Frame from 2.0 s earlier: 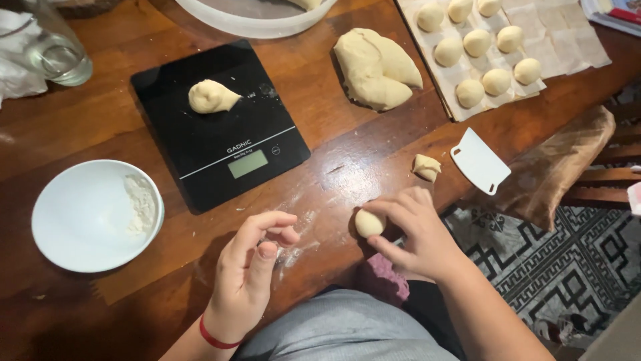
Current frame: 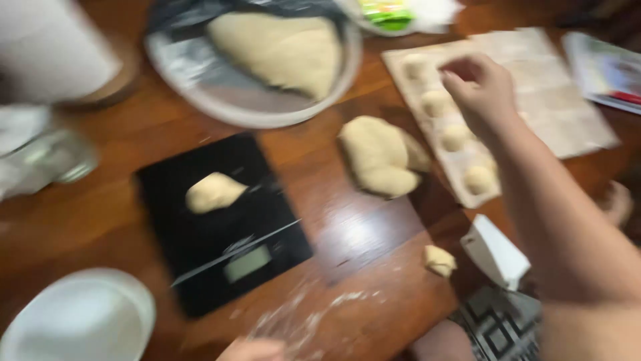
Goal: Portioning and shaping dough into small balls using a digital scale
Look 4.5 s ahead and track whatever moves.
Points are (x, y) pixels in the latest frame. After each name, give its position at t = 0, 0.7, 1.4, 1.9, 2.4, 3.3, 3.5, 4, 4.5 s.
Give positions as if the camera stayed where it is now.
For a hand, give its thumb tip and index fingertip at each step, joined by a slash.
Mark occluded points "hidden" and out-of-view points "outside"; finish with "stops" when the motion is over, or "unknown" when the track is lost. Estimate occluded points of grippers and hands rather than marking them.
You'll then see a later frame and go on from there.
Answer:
dough ball: (214, 193) (212, 198) (344, 267) (334, 306) (309, 309) outside (319, 351) outside outside
left hand: outside/(286, 340) outside outside outside/(228, 360) outside/(216, 357) outside/(236, 338) outside/(263, 332) outside outside/(277, 338)
right hand: (444, 78)/(439, 70) (220, 210)/(193, 199) (344, 275)/(334, 256) (344, 329)/(335, 304) (316, 320)/(309, 310) outside (326, 357)/(319, 326) outside/(313, 355) outside

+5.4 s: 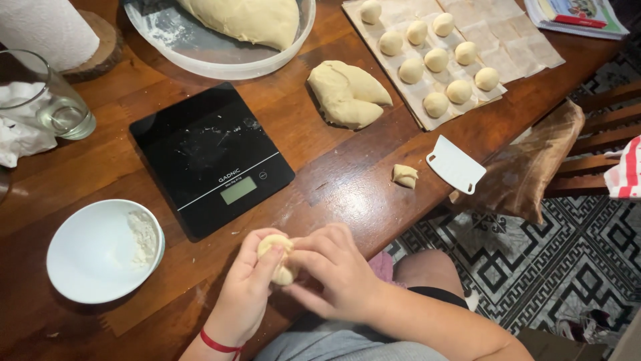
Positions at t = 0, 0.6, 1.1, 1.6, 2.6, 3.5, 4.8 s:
dough ball: (277, 258) (289, 258) (284, 246) (284, 250) (287, 248) (285, 264) (282, 264)
left hand: (279, 247)/(288, 238) (279, 249)/(294, 239) (298, 263)/(290, 230) (292, 254)/(301, 238) (297, 258)/(294, 236) (270, 247)/(303, 245) (261, 270)/(289, 229)
right hand: (282, 285)/(286, 258) (304, 261)/(297, 244) (302, 264)/(295, 249) (298, 267)/(298, 251) (305, 266)/(303, 245) (297, 276)/(297, 258) (291, 275)/(280, 250)

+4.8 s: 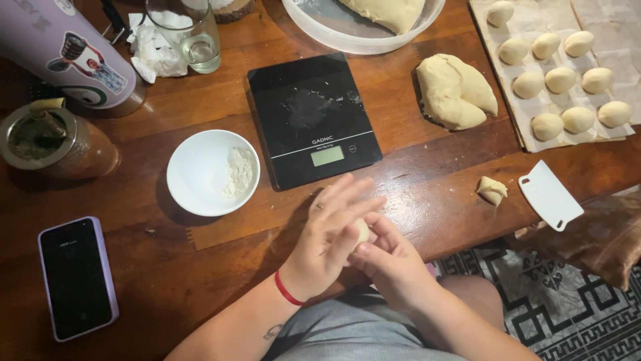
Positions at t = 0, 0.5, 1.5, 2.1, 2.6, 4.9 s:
dough ball: (360, 232) (360, 252) hidden hidden (342, 246) (529, 11)
left hand: (352, 228)/(379, 201) (366, 232)/(388, 229) (291, 208)/(320, 171) (262, 196)/(298, 163) (275, 193)/(307, 168) unknown
right hand: (361, 247)/(353, 221) (368, 235)/(343, 243) (333, 289)/(319, 261) (304, 280)/(298, 249) (340, 262)/(329, 232) (581, 65)/(584, 58)

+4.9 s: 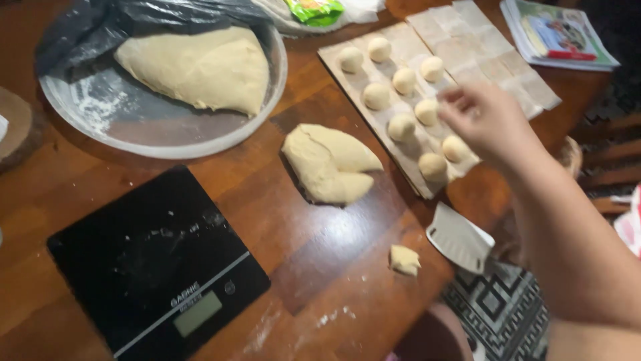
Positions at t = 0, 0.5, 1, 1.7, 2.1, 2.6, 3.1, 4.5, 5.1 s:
white plastic dough scraper: (460, 238) (450, 234) (443, 241) (326, 166) (325, 164) (319, 170) (287, 225) outside outside
cut strip of dough: hidden hidden hidden hidden hidden (329, 216) (322, 250) (341, 345) (333, 358)
right hand: (437, 112)/(438, 101) (451, 263)/(462, 223) (462, 270)/(451, 244) (341, 163)/(315, 148) (338, 172)/(318, 147) (340, 169)/(313, 147) (296, 212)/(281, 205) outside/(476, 330) outside/(443, 324)

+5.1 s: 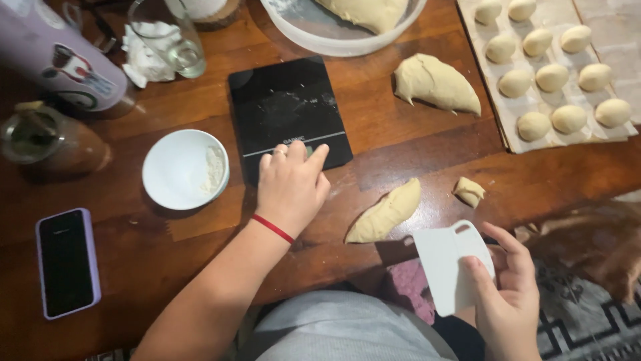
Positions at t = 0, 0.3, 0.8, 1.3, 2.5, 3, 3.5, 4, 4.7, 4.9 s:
white plastic dough scraper: (453, 266) (422, 242) (376, 209) (402, 246) (450, 253) (412, 227) (407, 225) (427, 252) (421, 242) (396, 225)
cut strip of dough: (385, 212) (385, 212) (394, 205) (396, 204) (396, 204) (396, 204) (401, 201) (394, 200) stops
small dough portion: hidden hidden hidden (353, 235) (287, 102) stops
left hand: (317, 173)/(323, 153) (345, 199)/(338, 170) (373, 241)/(355, 217) (352, 230)/(349, 222) (290, 84)/(283, 77) (353, 165)/(346, 159) (384, 234)/(380, 231) (373, 219)/(368, 232) (294, 100)/(292, 103) (329, 146)/(325, 153)
right hand: (469, 260)/(487, 228) (435, 251)/(444, 220) (390, 218)/(377, 194) (417, 256)/(415, 226) (464, 261)/(478, 238) (437, 236)/(423, 223) (422, 229)/(407, 213) (440, 247)/(448, 218) (433, 250)/(440, 220) (410, 237)/(414, 206)

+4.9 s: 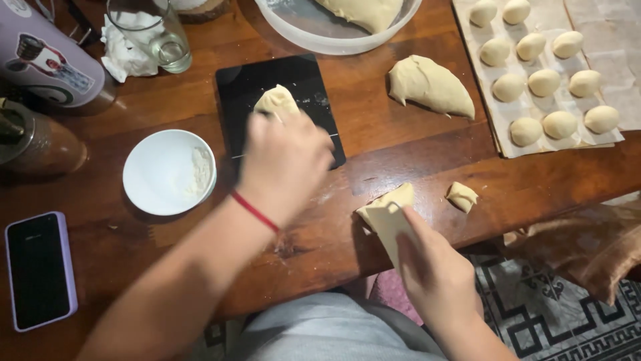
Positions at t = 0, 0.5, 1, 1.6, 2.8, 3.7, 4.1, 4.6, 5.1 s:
white plastic dough scraper: (391, 231) (377, 216) (391, 254) (426, 266) (434, 272) (399, 197) (397, 199) (441, 259) (445, 257)
small dough portion: (276, 102) (276, 102) (276, 102) (276, 102) (286, 98) (312, 224) (299, 226) stops
small dough wedge: hidden hidden hidden hidden hidden hidden hidden (332, 139) (285, 93)
left hand: (322, 148)/(318, 155) (361, 213)/(351, 212) (321, 159)/(317, 157) (271, 91)/(282, 93) (312, 120)/(270, 91) (319, 221)/(318, 207) (381, 230)/(371, 204) (327, 137)/(323, 132) (279, 77)/(267, 68)
right hand: (405, 242)/(410, 211) (388, 226)/(390, 195) (400, 263)/(405, 227) (437, 274)/(449, 241) (447, 279)/(459, 249) (412, 205)/(407, 174) (406, 215)/(406, 185) (451, 266)/(468, 240) (454, 266)/(474, 238)

